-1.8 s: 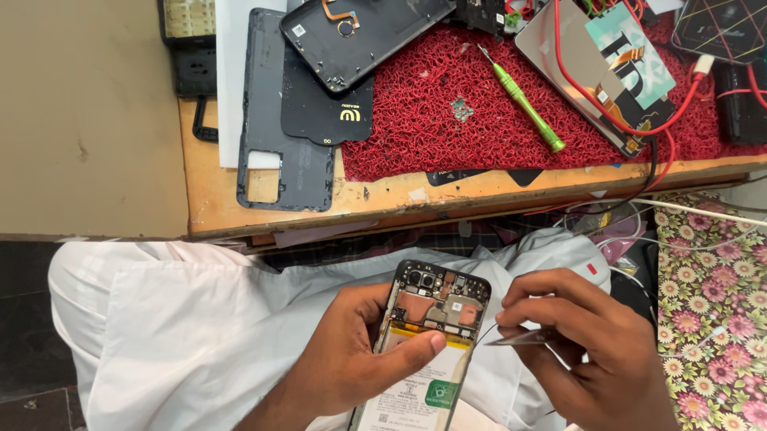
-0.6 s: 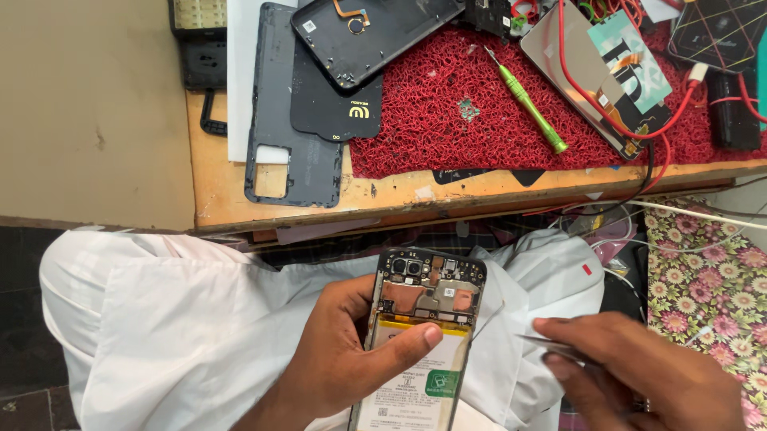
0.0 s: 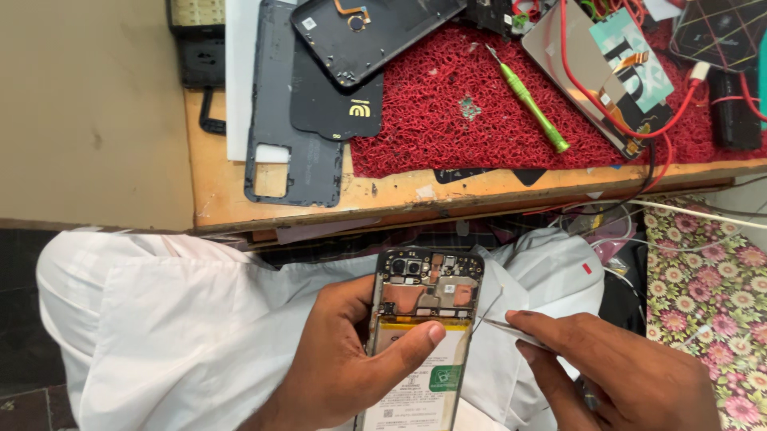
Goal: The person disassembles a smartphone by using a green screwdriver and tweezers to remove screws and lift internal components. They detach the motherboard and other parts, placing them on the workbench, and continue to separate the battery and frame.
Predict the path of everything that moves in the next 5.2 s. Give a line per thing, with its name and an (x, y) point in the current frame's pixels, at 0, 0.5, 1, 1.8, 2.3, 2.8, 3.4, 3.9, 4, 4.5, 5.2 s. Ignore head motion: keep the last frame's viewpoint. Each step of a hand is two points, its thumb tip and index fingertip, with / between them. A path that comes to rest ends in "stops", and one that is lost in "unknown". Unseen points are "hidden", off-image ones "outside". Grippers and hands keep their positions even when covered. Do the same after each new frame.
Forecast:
opened Oppo smartphone with battery: (418, 353) (421, 354) (421, 355) (427, 362) (416, 360) (419, 358) (415, 356) (420, 349) (422, 349) (426, 350) (434, 357)
metal tweezers: (529, 338) (529, 332) (529, 333) (527, 331) (515, 347) (511, 342) (509, 341) (492, 338) (487, 340) (483, 349) (476, 375)
phone motherboard with copper shields: (429, 286) (434, 287) (433, 286) (441, 304) (422, 296) (424, 296) (421, 293) (429, 297) (431, 297) (438, 311) (445, 312)
left hand: (438, 332)/(438, 314) (444, 333)/(452, 308) (441, 335)/(450, 312) (440, 347)/(440, 325) (432, 344)/(442, 313) (434, 340)/(442, 314) (431, 339)/(441, 312) (439, 340)/(443, 315) (442, 342)/(446, 313) (443, 354)/(447, 313) (449, 357)/(455, 316)
right hand: (531, 362)/(513, 314) (529, 358)/(514, 307) (523, 357)/(511, 309) (524, 356)/(515, 308) (516, 370)/(502, 329) (510, 355)/(498, 320) (509, 355)/(497, 321) (479, 347)/(483, 318) (477, 348)/(480, 315) (472, 353)/(475, 325) (478, 373)/(471, 330)

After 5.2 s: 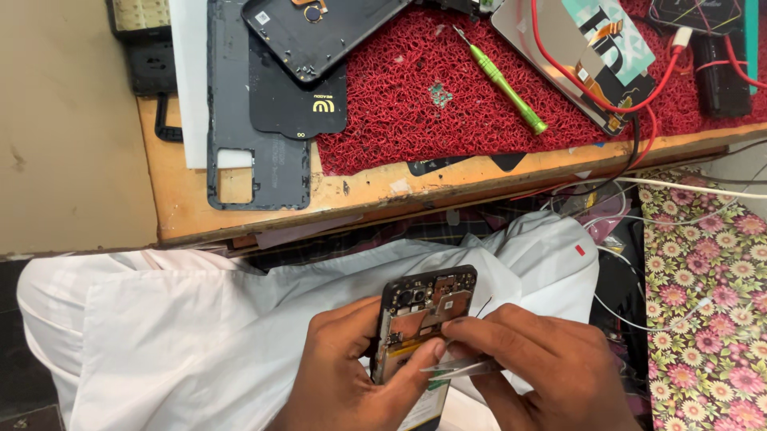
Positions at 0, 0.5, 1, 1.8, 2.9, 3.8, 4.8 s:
opened Oppo smartphone with battery: (419, 353) (421, 355) (430, 379) (429, 375) (418, 383) (413, 373) (409, 376)
metal tweezers: (465, 368) (456, 374) (494, 372) (470, 412) (521, 358) (512, 353) (506, 353)
phone motherboard with copper shields: (429, 306) (432, 310) (441, 334) (443, 333) (422, 319) (418, 317) (410, 316)
left hand: (435, 352)/(439, 310) (432, 361)/(437, 309) (447, 381)/(444, 352) (436, 388)/(447, 338) (435, 372)/(436, 339) (431, 363)/(432, 324) (420, 363)/(424, 331)
right hand: (469, 365)/(457, 323) (465, 371)/(456, 329) (479, 383)/(476, 346) (481, 410)/(451, 358) (522, 380)/(520, 347) (515, 373)/(515, 339) (502, 369)/(498, 337)

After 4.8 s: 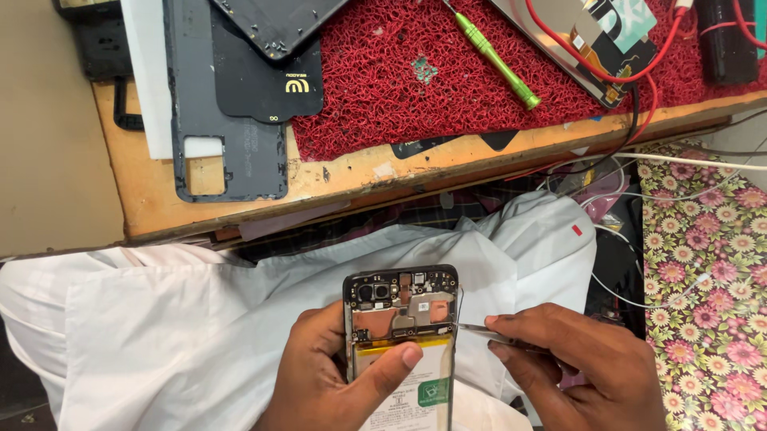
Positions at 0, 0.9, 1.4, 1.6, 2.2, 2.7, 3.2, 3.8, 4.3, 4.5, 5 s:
opened Oppo smartphone with battery: (401, 365) (412, 369) (409, 375) (410, 375) (417, 382) (422, 384) (423, 377) (424, 371) (427, 384) (433, 390) (474, 400)
metal tweezers: (501, 338) (513, 331) (504, 315) (504, 315) (514, 312) (521, 316) (526, 313) (521, 313) (528, 333) (530, 344) (546, 389)
phone motherboard with copper shields: (401, 304) (418, 311) (414, 320) (415, 320) (428, 326) (432, 329) (436, 324) (434, 318) (440, 339) (449, 355) (474, 401)
left hand: (413, 352)/(416, 319) (424, 354)/(421, 279) (422, 358)/(416, 282) (423, 359)/(418, 284) (429, 369)/(429, 286) (430, 373)/(429, 298) (440, 362)/(446, 293) (432, 357)/(439, 272) (436, 352)/(443, 309) (450, 369)/(451, 321) (479, 410)/(469, 362)
right hand: (498, 354)/(493, 322) (504, 339)/(505, 315) (513, 326)/(514, 300) (517, 333)/(516, 304) (536, 334)/(516, 301) (525, 332)/(514, 306) (530, 330)/(519, 303) (527, 329)/(517, 304) (533, 349)/(525, 317) (545, 357)/(537, 326) (577, 395)/(553, 362)

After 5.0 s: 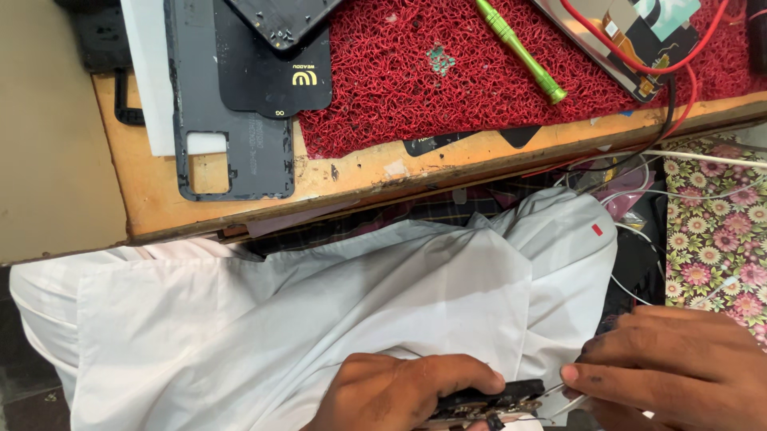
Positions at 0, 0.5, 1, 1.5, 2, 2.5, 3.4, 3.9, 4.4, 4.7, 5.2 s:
opened Oppo smartphone with battery: (485, 409) (498, 417) (511, 425) outside (471, 409) (438, 395) (435, 389) (439, 382) stops
metal tweezers: (561, 399) outside outside outside (557, 394) (536, 365) (518, 348) (538, 347) stops
phone motherboard with copper shields: (485, 411) hidden hidden hidden (472, 404) (447, 356) (442, 344) (454, 340) (452, 332) (454, 334) (460, 336)
left hand: (490, 421)/(481, 370) outside/(497, 410) outside/(498, 417) outside/(489, 411) (486, 401)/(471, 375) (446, 339)/(445, 333) (450, 336)/(445, 316) (461, 387)/(476, 314) (472, 362)/(471, 305) (472, 379)/(478, 308) (473, 385)/(478, 308)
right hand: (594, 405)/(570, 373) (612, 429)/(610, 404) outside/(631, 408) outside/(593, 414) (580, 410)/(570, 375) (554, 378)/(552, 351) (564, 399)/(536, 355) (539, 367)/(531, 330) (530, 359)/(525, 331) (529, 360)/(524, 334) (537, 367)/(531, 337)

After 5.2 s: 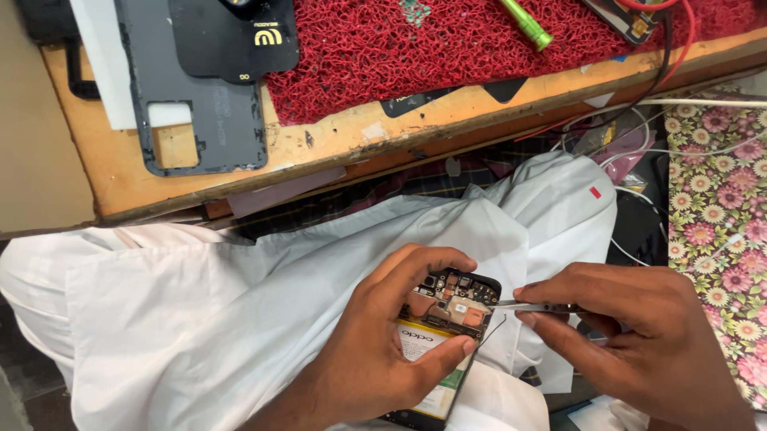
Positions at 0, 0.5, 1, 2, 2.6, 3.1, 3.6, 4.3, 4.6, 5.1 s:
opened Oppo smartphone with battery: (439, 347) (430, 342) (435, 336) (437, 335) (436, 338) (438, 340) (438, 337) (441, 337) (429, 313) (416, 82)
metal tweezers: (536, 306) (535, 297) (543, 297) hidden (529, 322) (545, 310) (541, 312) (576, 301) (565, 259) outside
phone motherboard with copper shields: (453, 302) (446, 290) (451, 286) (451, 286) (452, 290) (455, 291) (456, 287) (468, 285) (470, 248) outside
left hand: (468, 349)/(471, 272) (470, 335)/(441, 232) (470, 335)/(450, 242) (473, 332)/(452, 260) (444, 317)/(450, 265) (431, 320)/(449, 261) (431, 319)/(448, 257) (441, 329)/(458, 258) (435, 304)/(443, 233) (398, 29)/outside
right hand: (535, 331)/(528, 300) (528, 313)/(525, 289) (534, 310)/(534, 285) (539, 333)/(548, 273) (499, 333)/(492, 273) (499, 333)/(498, 273) (497, 333)/(501, 268) (518, 319)/(534, 251) (511, 286)/(512, 221) outside

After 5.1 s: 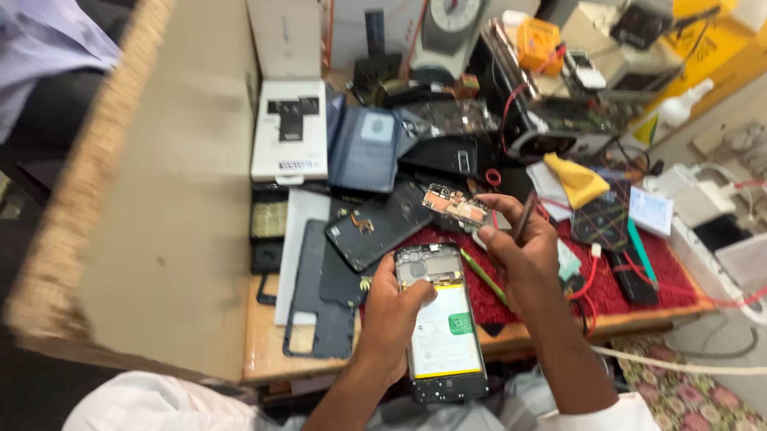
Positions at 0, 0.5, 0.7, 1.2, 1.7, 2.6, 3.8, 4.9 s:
opened Oppo smartphone with battery: (440, 321) (428, 323) (428, 321) (441, 338) (435, 364) (472, 421) outside outside
metal tweezers: (524, 218) (485, 156) (494, 203) (519, 337) (520, 375) (522, 385) (534, 418) (542, 430)
phone motherboard with copper shields: (455, 208) (441, 154) (444, 158) stops
left hand: (432, 292)/(426, 261) (423, 295)/(414, 251) (421, 293)/(412, 250) (435, 317)/(408, 268) (386, 318)/(452, 289) outside/(474, 330) outside/(493, 360) outside/(501, 364)
right hand: (484, 233)/(479, 201) (447, 164)/(458, 142) (449, 170)/(461, 135) (482, 350)/(471, 334) (468, 381)/(457, 361) (493, 406)/(477, 374) outside/(486, 417) outside/(494, 426)

